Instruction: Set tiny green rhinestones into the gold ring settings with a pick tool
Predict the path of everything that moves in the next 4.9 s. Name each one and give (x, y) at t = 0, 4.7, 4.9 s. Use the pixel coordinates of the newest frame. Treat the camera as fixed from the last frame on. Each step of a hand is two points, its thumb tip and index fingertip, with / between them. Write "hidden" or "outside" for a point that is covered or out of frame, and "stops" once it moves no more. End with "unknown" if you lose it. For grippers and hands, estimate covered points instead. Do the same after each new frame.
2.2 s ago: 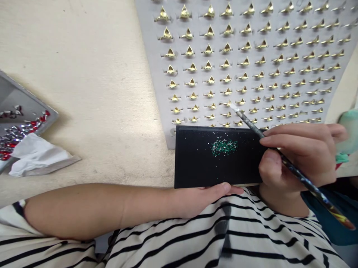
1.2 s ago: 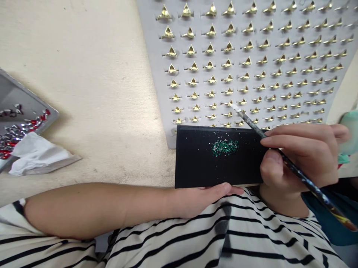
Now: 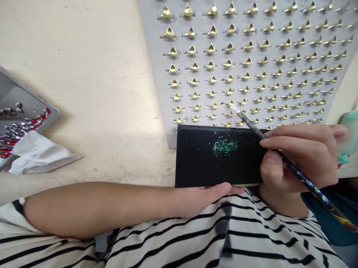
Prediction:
thin dark patterned pick tool with white tip: (282, 156) hidden (285, 166)

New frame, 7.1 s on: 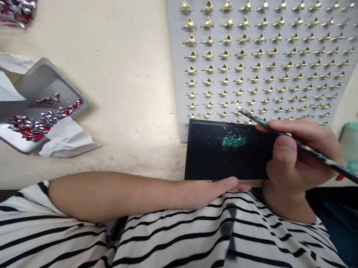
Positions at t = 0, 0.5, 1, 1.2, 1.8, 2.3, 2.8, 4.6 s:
thin dark patterned pick tool with white tip: (291, 138) (291, 161) (292, 154) (290, 139) (288, 136) (288, 148) (287, 161) hidden
right hand: (280, 139)/(278, 124) (281, 159)/(271, 156) (285, 155)/(277, 145) (283, 136)/(281, 123) (271, 134)/(273, 121) unknown

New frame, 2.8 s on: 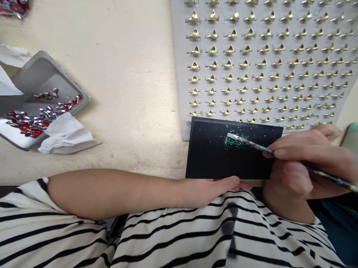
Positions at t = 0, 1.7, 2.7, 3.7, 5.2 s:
thin dark patterned pick tool with white tip: (291, 161) hidden (289, 138) (295, 155) (295, 156)

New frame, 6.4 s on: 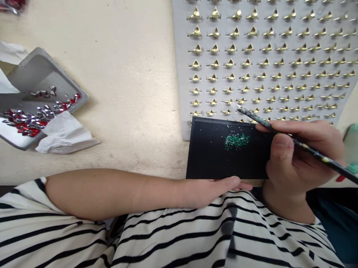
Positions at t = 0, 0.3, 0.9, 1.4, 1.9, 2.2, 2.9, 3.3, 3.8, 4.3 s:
thin dark patterned pick tool with white tip: (291, 138) (290, 138) (306, 135) (307, 136) (307, 136) (307, 136) (308, 166) (305, 165) (308, 164) (308, 135)
right hand: (276, 134)/(276, 122) (274, 133)/(273, 122) (288, 132)/(294, 114) (282, 130)/(289, 113) (282, 131)/(290, 113) (284, 130)/(291, 113) (298, 165)/(284, 162) (294, 164)/(283, 161) (307, 164)/(291, 160) (288, 129)/(293, 113)

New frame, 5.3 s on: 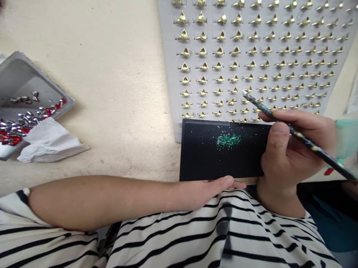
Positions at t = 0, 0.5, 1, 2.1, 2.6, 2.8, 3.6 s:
thin dark patterned pick tool with white tip: (293, 132) (292, 133) hidden (293, 158) (289, 158) (287, 157) (289, 141)

